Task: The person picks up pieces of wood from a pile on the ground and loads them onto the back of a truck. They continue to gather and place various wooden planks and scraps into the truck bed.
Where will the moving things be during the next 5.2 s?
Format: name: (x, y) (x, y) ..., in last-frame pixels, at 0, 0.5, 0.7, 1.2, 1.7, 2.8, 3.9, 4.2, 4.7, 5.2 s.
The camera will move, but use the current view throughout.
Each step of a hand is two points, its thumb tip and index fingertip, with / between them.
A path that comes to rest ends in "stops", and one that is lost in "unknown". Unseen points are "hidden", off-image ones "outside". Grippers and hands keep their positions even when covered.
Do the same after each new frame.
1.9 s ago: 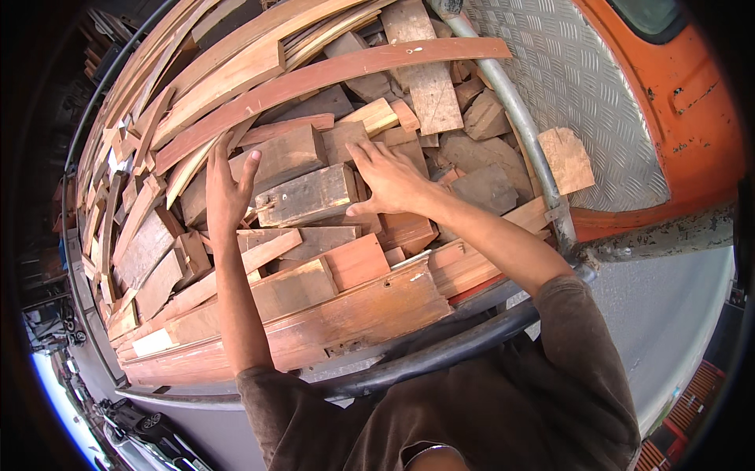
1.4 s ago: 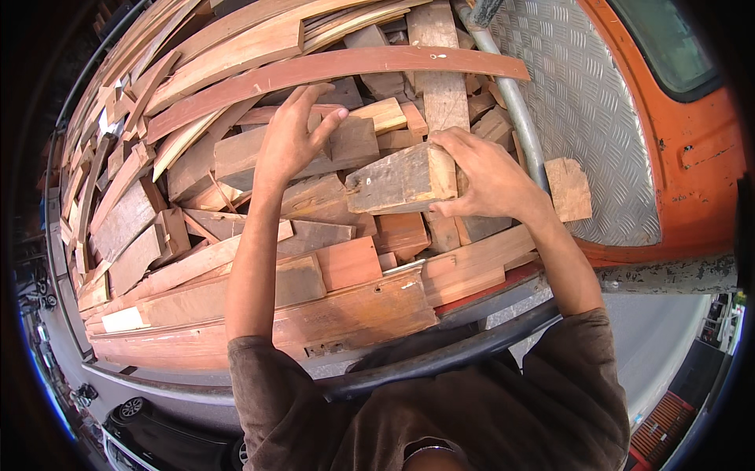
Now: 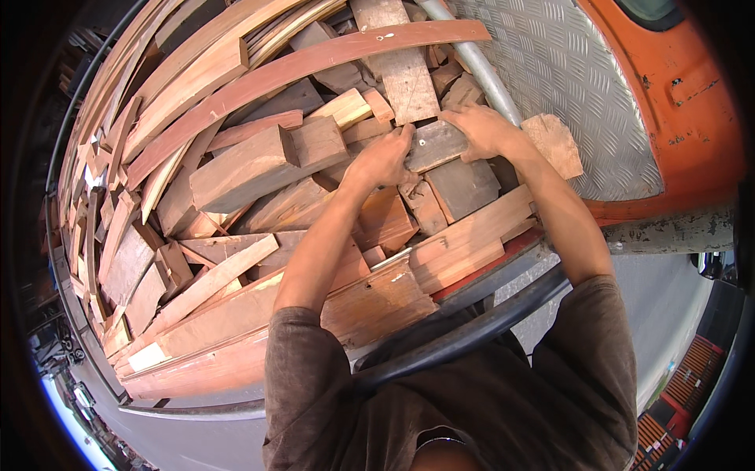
thick notched brown wood beam: (271, 162) (271, 162) (271, 162) (271, 162) (271, 162) (271, 162) (274, 157) (284, 167) (295, 184) (295, 172)
left hand: (411, 178)/(408, 129) (424, 170)/(407, 123) (420, 170)/(406, 127) (432, 157)/(409, 118) (433, 156)/(409, 120) (425, 159)/(405, 124) (254, 196)/(218, 137) (245, 209)/(228, 159) (262, 197)/(236, 169) (267, 210)/(221, 158)
right hand: (469, 156)/(443, 111) (463, 148)/(434, 108) (466, 151)/(437, 115) (460, 152)/(441, 106) (391, 96)/(435, 69) (392, 96)/(431, 55) (329, 159)/(324, 102) (341, 177)/(334, 133) (339, 187)/(335, 133) (354, 197)/(354, 137)

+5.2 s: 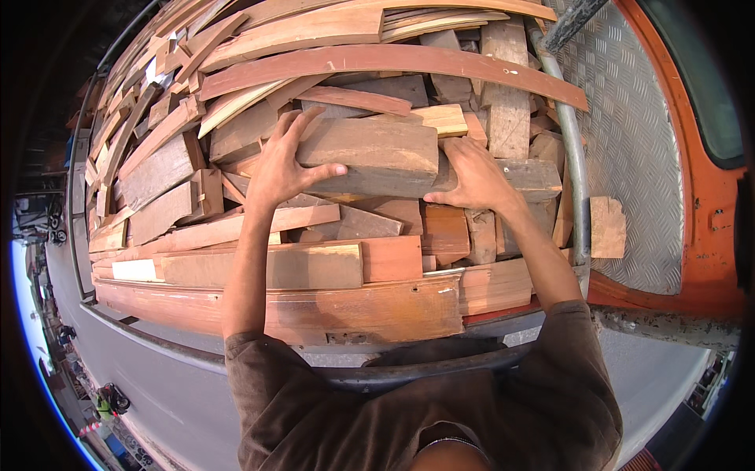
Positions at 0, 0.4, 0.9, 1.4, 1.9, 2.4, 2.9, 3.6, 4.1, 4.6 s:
weathered gray splintered wood block: (523, 180) (523, 180) (523, 180) (523, 180) (503, 176) (571, 105) (586, 100) (588, 108) (582, 108) (565, 110)
thick notched brown wood beam: (380, 157) (395, 167) (390, 145) (360, 164) (375, 166) (433, 141) (470, 173) (466, 154) (488, 177) (486, 173)
left hand: (348, 180)/(317, 111) (347, 184)/(327, 129) (364, 192)/(354, 115) (322, 196)/(318, 115) (343, 195)/(354, 123) (400, 181)/(418, 103) (462, 184)/(461, 123) (457, 181)/(460, 127) (475, 207)/(483, 152) (484, 189)/(474, 136)
right hand: (428, 202)/(444, 148) (443, 200)/(453, 151) (448, 177)/(455, 128) (407, 199)/(417, 140) (508, 195)/(513, 147) (548, 127)/(582, 89) (551, 121)/(587, 87) (555, 118)/(584, 81) (551, 118)/(580, 73) (534, 121)/(565, 87)

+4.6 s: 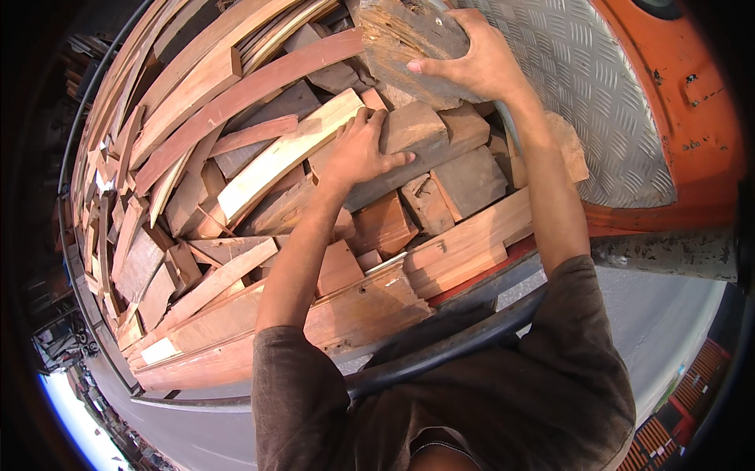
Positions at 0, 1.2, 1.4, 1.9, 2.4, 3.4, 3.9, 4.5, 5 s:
weathered gray splintered wood block: (415, 49) (309, 149) (267, 166) (256, 179) (253, 181) (193, 211) (187, 207) (182, 206) (151, 226)
thick notched brown wood beam: (403, 145) (413, 158) (413, 158) (413, 158) (413, 158) (398, 148) (391, 157) stops
left hand: (406, 163)/(378, 113) (234, 169)/(254, 141) (211, 177)/(239, 151) (207, 197)/(232, 167) (213, 187)/(238, 156) (123, 266)/(135, 234) (125, 268)/(134, 232) (131, 254)/(143, 220) (114, 284)/(122, 245)
right hand: (411, 74)/(443, 18) (426, 63)/(432, 65) (466, 93)/(466, 81) (458, 109)/(457, 80) (443, 84)/(449, 73) (408, 176)/(364, 133) (422, 172)/(371, 140) (342, 167)/(359, 146) (352, 131)/(341, 94)

